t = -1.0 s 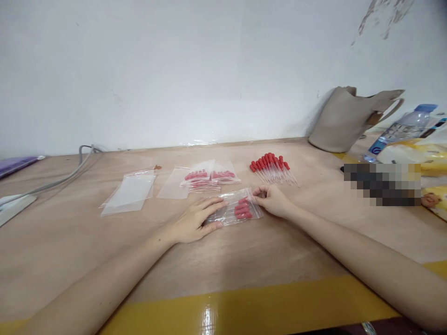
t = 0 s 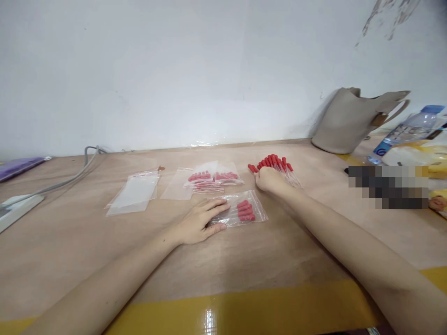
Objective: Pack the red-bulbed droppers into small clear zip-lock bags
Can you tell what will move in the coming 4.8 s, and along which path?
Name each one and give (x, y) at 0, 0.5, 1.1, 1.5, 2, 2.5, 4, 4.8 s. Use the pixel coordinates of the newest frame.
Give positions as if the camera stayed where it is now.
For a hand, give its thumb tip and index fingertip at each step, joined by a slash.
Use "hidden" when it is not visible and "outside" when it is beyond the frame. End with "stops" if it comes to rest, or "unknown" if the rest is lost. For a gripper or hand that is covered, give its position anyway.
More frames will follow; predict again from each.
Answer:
clear zip-lock bag: (238, 209) (238, 209) (237, 208) (236, 208) (236, 209) (237, 208) (232, 171) (232, 171)
clear zip-lock bag: (178, 184) (178, 184) (178, 184) (178, 184) (178, 184) (178, 184) (185, 186) (236, 218)
red-bulbed dropper: hidden (272, 181) (255, 193) (246, 197) (240, 199) (236, 200) hidden hidden
left hand: (224, 226)/(232, 207) (225, 225)/(231, 207) (225, 225)/(231, 203) (225, 226)/(232, 204) (225, 225)/(231, 203) (224, 225)/(232, 204) (186, 191)/(205, 176) (223, 227)/(234, 214)
right hand: (256, 176)/(258, 180) (264, 183)/(278, 166) (258, 192)/(259, 193) (253, 196)/(245, 193) (246, 198)/(249, 198) (246, 196)/(247, 193) (257, 171)/(259, 174) unknown

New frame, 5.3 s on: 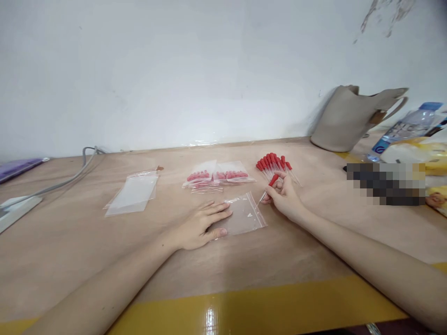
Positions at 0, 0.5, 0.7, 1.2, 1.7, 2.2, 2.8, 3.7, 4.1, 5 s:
red-bulbed dropper: (269, 187) (272, 188) (265, 192) (256, 206) (245, 211) (243, 218) stops
red-bulbed dropper: hidden hidden hidden hidden hidden hidden (279, 164) (273, 184) (256, 202) (239, 216)
left hand: (225, 232)/(235, 212) (226, 235)/(234, 212) (227, 234)/(234, 209) (228, 233)/(234, 206) (229, 234)/(235, 210) (227, 227)/(222, 221) (226, 227)/(231, 215) (227, 229)/(234, 206) stops
right hand: (265, 187)/(274, 172) (267, 186)/(278, 172) (266, 187)/(273, 181) (266, 208)/(265, 202) (257, 212)/(256, 209) (256, 216)/(255, 217) (272, 165)/(276, 168) (265, 184)/(278, 171) (262, 194)/(266, 193) (258, 212)/(252, 214)

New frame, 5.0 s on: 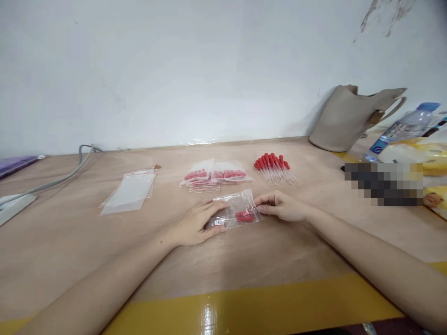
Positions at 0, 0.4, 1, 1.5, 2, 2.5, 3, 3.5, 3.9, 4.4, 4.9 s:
red-bulbed dropper: hidden hidden (266, 165) (269, 185) (265, 189) (245, 209) (238, 209) (233, 211) stops
left hand: (225, 228)/(232, 206) (222, 221)/(223, 220) (225, 229)/(232, 211) stops
right hand: (255, 212)/(250, 213) (265, 169)/(268, 171) (264, 164)/(267, 171) (261, 184)/(275, 170) (262, 187)/(268, 177) (255, 209)/(252, 205) (250, 206)/(249, 206) (254, 190)/(256, 196) (266, 167)/(269, 171) (258, 169)/(260, 171) (257, 169)/(260, 173)

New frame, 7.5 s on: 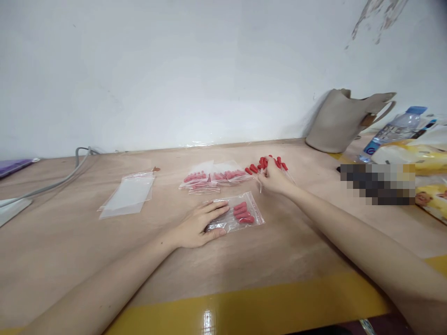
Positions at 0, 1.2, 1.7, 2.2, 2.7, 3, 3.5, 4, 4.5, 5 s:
red-bulbed dropper: hidden (245, 200) (239, 201) (238, 202) (235, 206) (235, 211) (235, 210) (237, 207) (233, 205) (233, 205)

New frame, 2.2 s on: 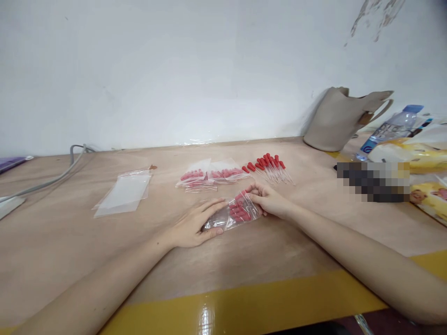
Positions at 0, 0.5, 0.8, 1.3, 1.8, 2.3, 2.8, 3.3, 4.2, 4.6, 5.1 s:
clear zip-lock bag: (233, 211) (232, 212) (232, 215) (232, 217) (234, 215) (232, 214) (232, 213) (233, 214) (225, 167) (221, 172) (220, 171)
red-bulbed dropper: (235, 200) (231, 205) (232, 209) (232, 209) (234, 206) (230, 204) (230, 204) (230, 204) hidden hidden hidden
right hand: (242, 195)/(247, 195) (242, 203)/(249, 201) (246, 209)/(245, 200) (245, 205)/(236, 201) (246, 200)/(251, 198) (245, 205)/(237, 204) (251, 222)/(245, 214) (244, 197)/(249, 201) (239, 162)/(240, 160) (220, 179)/(222, 190) (218, 179)/(220, 189)

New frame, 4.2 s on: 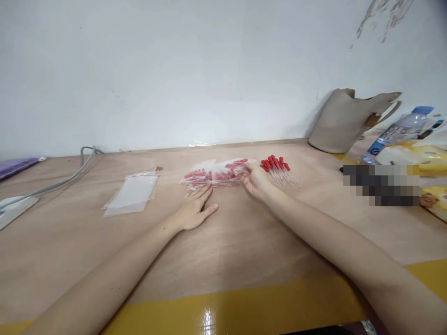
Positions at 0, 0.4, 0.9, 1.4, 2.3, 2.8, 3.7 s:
clear zip-lock bag: (134, 193) (134, 193) (133, 192) (164, 198) (240, 212) (238, 207) (237, 208)
stack of empty zip-lock bags: (131, 195) (131, 195) (131, 194) (138, 197) (153, 202) stops
red-bulbed dropper: hidden hidden hidden (263, 167) (274, 185) (259, 201) (247, 212)
left hand: (218, 206)/(213, 189) (213, 202)/(212, 191) (161, 189)/(149, 184) unknown
right hand: (244, 164)/(245, 162) (225, 181)/(227, 191) (223, 180)/(225, 190) (263, 181)/(259, 173) (270, 187)/(279, 171) (266, 201)/(270, 194) (256, 209)/(252, 212)

